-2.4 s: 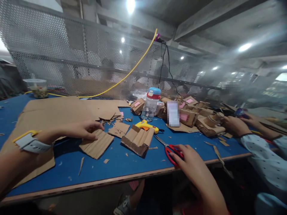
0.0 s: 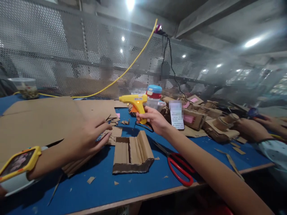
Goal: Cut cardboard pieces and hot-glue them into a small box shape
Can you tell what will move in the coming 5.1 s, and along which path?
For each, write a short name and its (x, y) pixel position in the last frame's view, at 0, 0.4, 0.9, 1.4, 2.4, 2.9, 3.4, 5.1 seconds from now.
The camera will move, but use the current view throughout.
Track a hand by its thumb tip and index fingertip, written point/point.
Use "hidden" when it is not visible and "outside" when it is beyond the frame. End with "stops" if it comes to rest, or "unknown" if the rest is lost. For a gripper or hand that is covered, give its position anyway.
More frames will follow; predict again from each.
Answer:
yellow hot glue gun: (136, 103) (130, 91) (124, 89) (113, 75) hidden hidden (98, 91) (116, 105)
partly built cardboard box: (132, 155) (132, 155) (132, 155) (132, 155) (132, 155) (132, 155) (131, 149) (130, 145)
left hand: (110, 132)/(111, 131) (131, 114)/(128, 108) (136, 99)/(131, 108) (114, 90)/(116, 88) unknown
right hand: (138, 115)/(138, 110) (134, 95)/(131, 100) (131, 88)/(121, 102) (141, 114)/(137, 117) (165, 176)/(132, 123) (147, 164)/(131, 124) (149, 158)/(134, 122) (138, 118)/(139, 117)

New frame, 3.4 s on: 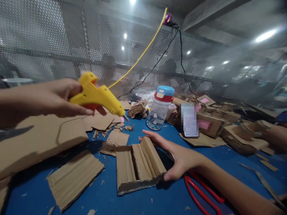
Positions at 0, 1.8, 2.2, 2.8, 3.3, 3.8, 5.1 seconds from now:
yellow hot glue gun: (98, 97) (120, 120) (119, 119) (120, 119) (118, 118) (117, 117) (115, 114)
left hand: (92, 110)/(92, 103) (130, 131)/(123, 134) (129, 132)/(123, 131) (130, 131)/(122, 136) (130, 130)/(122, 130) (128, 128)/(121, 129) (125, 127)/(118, 125)
right hand: (165, 185)/(142, 132) (149, 128)/(149, 127) (151, 128)/(149, 129) (150, 128)/(149, 133) (154, 127)/(153, 132) (160, 121)/(159, 124) (153, 131)/(152, 135)

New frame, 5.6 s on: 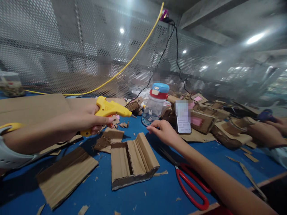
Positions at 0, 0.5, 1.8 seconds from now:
yellow hot glue gun: (108, 109) (108, 109) (114, 118)
left hand: (119, 121)/(108, 124) (119, 121)/(111, 123) (127, 130)/(120, 132)
right hand: (147, 128)/(149, 134) (147, 128)/(144, 124) (134, 120)/(135, 118)

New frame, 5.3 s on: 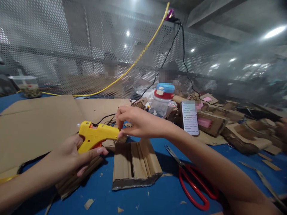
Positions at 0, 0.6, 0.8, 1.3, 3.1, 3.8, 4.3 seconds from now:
left hand: (107, 147)/(103, 152) (108, 150)/(104, 157) (107, 152)/(102, 157) (104, 150)/(99, 154) (103, 153)/(94, 163) (106, 149)/(102, 154) (104, 149)/(99, 154)
right hand: (117, 137)/(121, 134) (120, 144)/(122, 138) (122, 142)/(123, 140) (122, 131)/(125, 131) (117, 126)/(115, 130) (119, 142)/(113, 135) (116, 140)/(116, 137)

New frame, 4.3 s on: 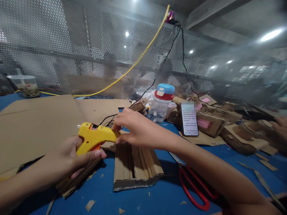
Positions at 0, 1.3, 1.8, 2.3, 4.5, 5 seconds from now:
yellow hot glue gun: (94, 137) (93, 142) (91, 143) (96, 137) (88, 151) (91, 159)
right hand: (117, 140)/(117, 137) (98, 152)/(114, 142) (95, 152)/(113, 144) (120, 128)/(109, 128) (100, 142)/(104, 135) (109, 137)/(109, 139)

